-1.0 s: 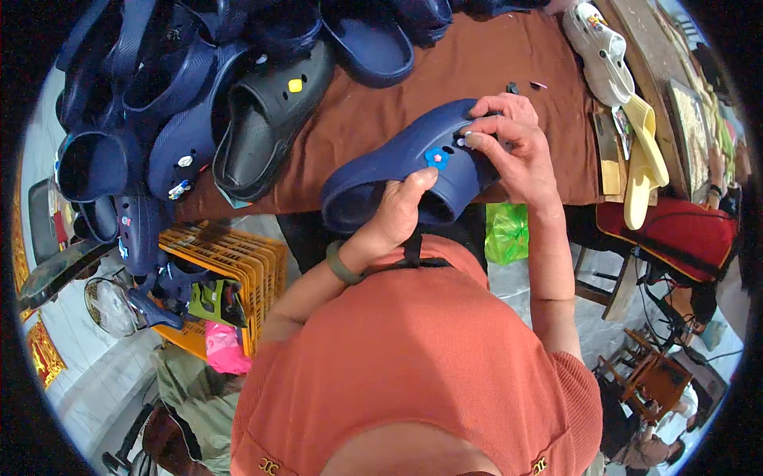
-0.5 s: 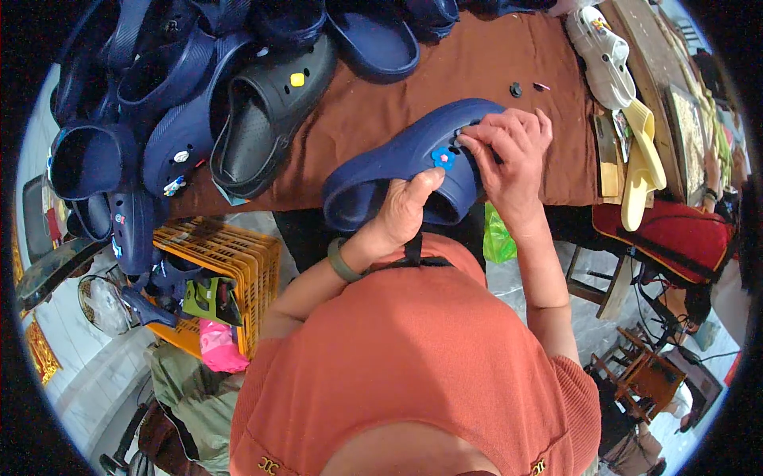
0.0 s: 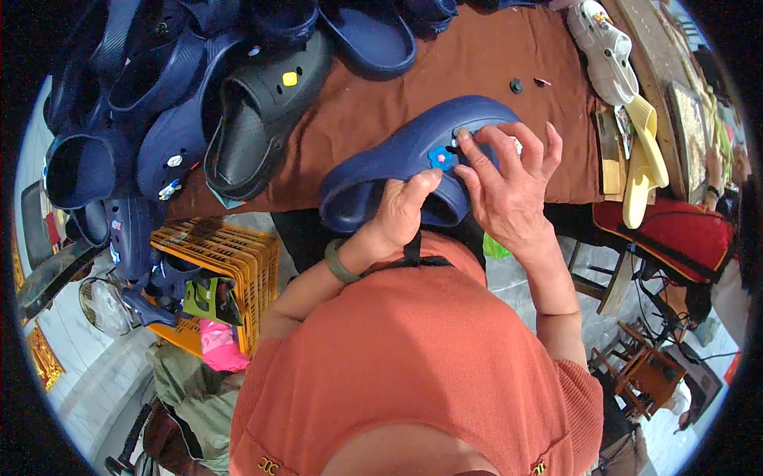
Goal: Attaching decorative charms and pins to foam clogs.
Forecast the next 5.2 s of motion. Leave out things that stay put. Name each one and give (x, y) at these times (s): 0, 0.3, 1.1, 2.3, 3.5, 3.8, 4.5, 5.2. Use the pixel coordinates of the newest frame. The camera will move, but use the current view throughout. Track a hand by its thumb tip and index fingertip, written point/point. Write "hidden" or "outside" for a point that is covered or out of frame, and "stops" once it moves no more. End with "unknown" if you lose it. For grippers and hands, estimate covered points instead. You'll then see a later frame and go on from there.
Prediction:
navy blue foam clog: (412, 157) (415, 153) (436, 129) (432, 117) stops
small gray-blue character charm: (455, 139) (455, 139) (439, 91) (437, 79) stops
black, white and blue character charm: (516, 86) (516, 86) (513, 86) (497, 117) (487, 109) (483, 107) (483, 107) (493, 116)
left hand: (432, 175)/(447, 156) (431, 172)/(448, 155) (439, 115)/(437, 139) (440, 101)/(446, 116) (450, 101)/(456, 121) (446, 102)/(457, 118) (442, 104)/(449, 118) (442, 119)/(446, 133)
right hand: (461, 171)/(468, 139) (457, 172)/(465, 144) (509, 87)/(517, 77) (497, 127)/(502, 116) (499, 135)/(492, 112) (493, 139)/(488, 109) (508, 128)/(499, 110) (534, 91)/(537, 80)

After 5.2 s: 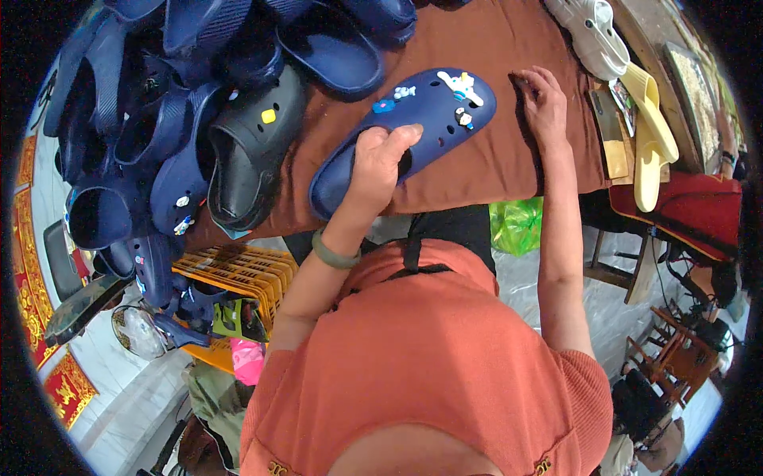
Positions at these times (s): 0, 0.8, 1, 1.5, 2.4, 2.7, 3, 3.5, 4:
navy blue foam clog: (404, 129) (420, 143) (422, 143) (422, 141) (408, 128) (408, 130) (407, 131) (409, 138) (407, 147)
small gray-blue character charm: (404, 92) (412, 111) (412, 111) (413, 108) (406, 94) (408, 94) (407, 95) (419, 99) (427, 107)
black, white and blue character charm: (464, 118) (477, 152) (478, 152) (477, 149) (467, 122) (469, 122) (469, 125) (478, 133) (481, 142)
small pink-purple charm: (516, 74) (518, 75) (517, 75) (516, 74) (514, 144) (464, 165) (448, 159) (457, 164) (457, 173)
left hand: (413, 131)/(422, 143) (420, 182)/(427, 159) (420, 180)/(425, 155) (418, 177)/(427, 150) (411, 137)/(427, 143) (416, 139)/(427, 147) (419, 142)/(426, 153) (435, 154)/(442, 163) (446, 167)/(453, 174)
right hand: (520, 80)/(520, 68) (518, 78)/(524, 69) (516, 77)/(523, 69) (516, 76)/(523, 68) (511, 145)/(510, 135) (465, 170)/(465, 158) (451, 162)/(452, 151) (460, 165)/(461, 160) (459, 170)/(466, 175)

